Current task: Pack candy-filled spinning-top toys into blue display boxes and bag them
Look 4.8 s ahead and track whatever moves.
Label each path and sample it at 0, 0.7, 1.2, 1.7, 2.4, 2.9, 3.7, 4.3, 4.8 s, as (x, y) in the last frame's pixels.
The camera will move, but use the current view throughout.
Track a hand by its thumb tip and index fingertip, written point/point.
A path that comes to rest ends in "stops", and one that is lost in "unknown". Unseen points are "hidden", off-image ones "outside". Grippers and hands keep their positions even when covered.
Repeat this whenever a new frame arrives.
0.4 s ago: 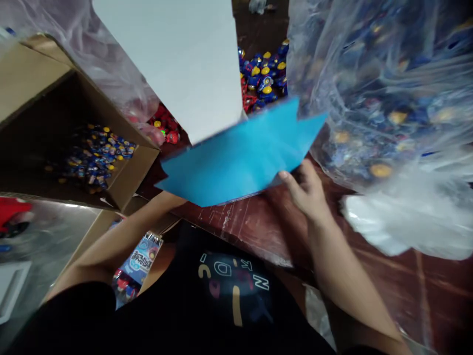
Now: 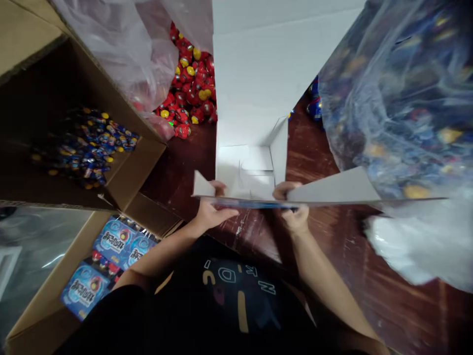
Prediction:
blue cardboard display box: (250, 158) (253, 148) (257, 151) (273, 155) (267, 144) (267, 144) (267, 144) (274, 150) (245, 155)
red spinning-top toy: (182, 130) (182, 130) (182, 130) (182, 130) (183, 133) (219, 165) (270, 165) (261, 143) (256, 130)
small candy tube: hidden hidden hidden hidden (147, 152) (197, 175) (250, 173) hidden hidden
left hand: (234, 208)/(222, 180) (255, 130)/(236, 130) (263, 201)/(260, 177) (271, 204)/(273, 187) (146, 155)/(148, 151) (199, 175)/(205, 176) (239, 178)/(247, 166) (263, 197)/(276, 193) (207, 159)/(210, 153)
right hand: (280, 208)/(278, 182) (270, 173)/(292, 155) (270, 173)/(269, 161) (255, 150)/(265, 140) (183, 137)/(186, 127) (215, 180)/(214, 161) (262, 159)/(261, 165) unknown

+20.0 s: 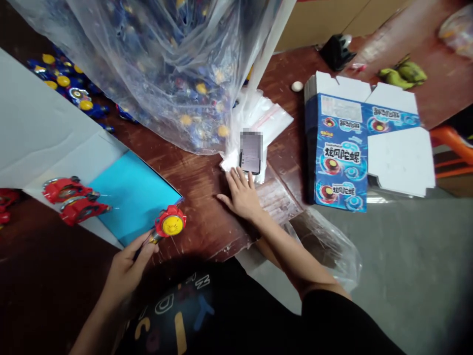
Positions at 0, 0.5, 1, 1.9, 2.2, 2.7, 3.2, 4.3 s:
red spinning-top toy: (171, 223) (163, 226) (168, 227) (179, 231) (153, 227) (161, 231) (176, 206) (181, 222)
small candy tube: (149, 243) (143, 249) (147, 250) (157, 253) (139, 257) (141, 261) (159, 229) (160, 245)
black smartphone: (251, 152) (251, 152) (247, 153) (240, 156) (243, 155) (245, 154) (237, 163) (249, 151)
right hand: (219, 192)/(228, 170) (266, 153)/(264, 157) (246, 161)/(258, 154) (179, 254)/(172, 206) (236, 177)/(252, 142) (240, 158)/(252, 134) (228, 182)/(230, 155) (239, 158)/(253, 136)

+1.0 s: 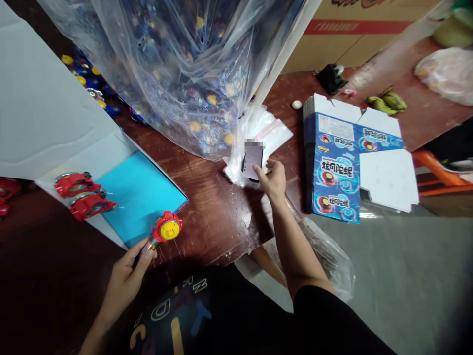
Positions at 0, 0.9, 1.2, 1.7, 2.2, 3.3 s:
red spinning-top toy: (172, 228) (186, 231) (158, 227) (165, 232) (184, 206) (184, 224)
small candy tube: (151, 250) (161, 253) (142, 257) (143, 261) (166, 228) (163, 246)
black smartphone: (253, 161) (251, 162) (251, 162) (251, 161) (245, 169) (254, 159)
right hand: (251, 168)/(261, 163) (188, 253)/(181, 206) (242, 182)/(258, 151) (245, 164)/(257, 144) (234, 186)/(238, 162) (244, 164)/(257, 146)

